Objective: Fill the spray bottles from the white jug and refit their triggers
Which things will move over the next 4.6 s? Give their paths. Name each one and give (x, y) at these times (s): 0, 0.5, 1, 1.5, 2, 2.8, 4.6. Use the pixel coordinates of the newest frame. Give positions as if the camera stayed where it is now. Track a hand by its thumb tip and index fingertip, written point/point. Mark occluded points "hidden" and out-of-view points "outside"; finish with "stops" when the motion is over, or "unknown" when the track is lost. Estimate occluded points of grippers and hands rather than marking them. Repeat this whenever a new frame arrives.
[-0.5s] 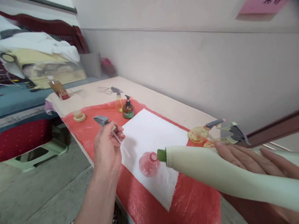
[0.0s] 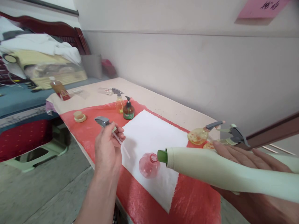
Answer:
white detergent jug with green spout: hidden (209, 144) (179, 138) stops
clear pink spray bottle: (149, 166) (149, 166) (149, 166) (148, 164) (156, 165) (181, 167) (213, 223)
grey spray trigger head with dip tube: (107, 124) (106, 124) (102, 123) (122, 125) (124, 125) (159, 136) (161, 139)
left hand: (115, 123)/(116, 126) (114, 122)/(116, 126) (110, 121)/(112, 125) (128, 124)/(133, 126) (131, 124)/(135, 126) (168, 139)/(172, 141) (165, 150)/(175, 149)

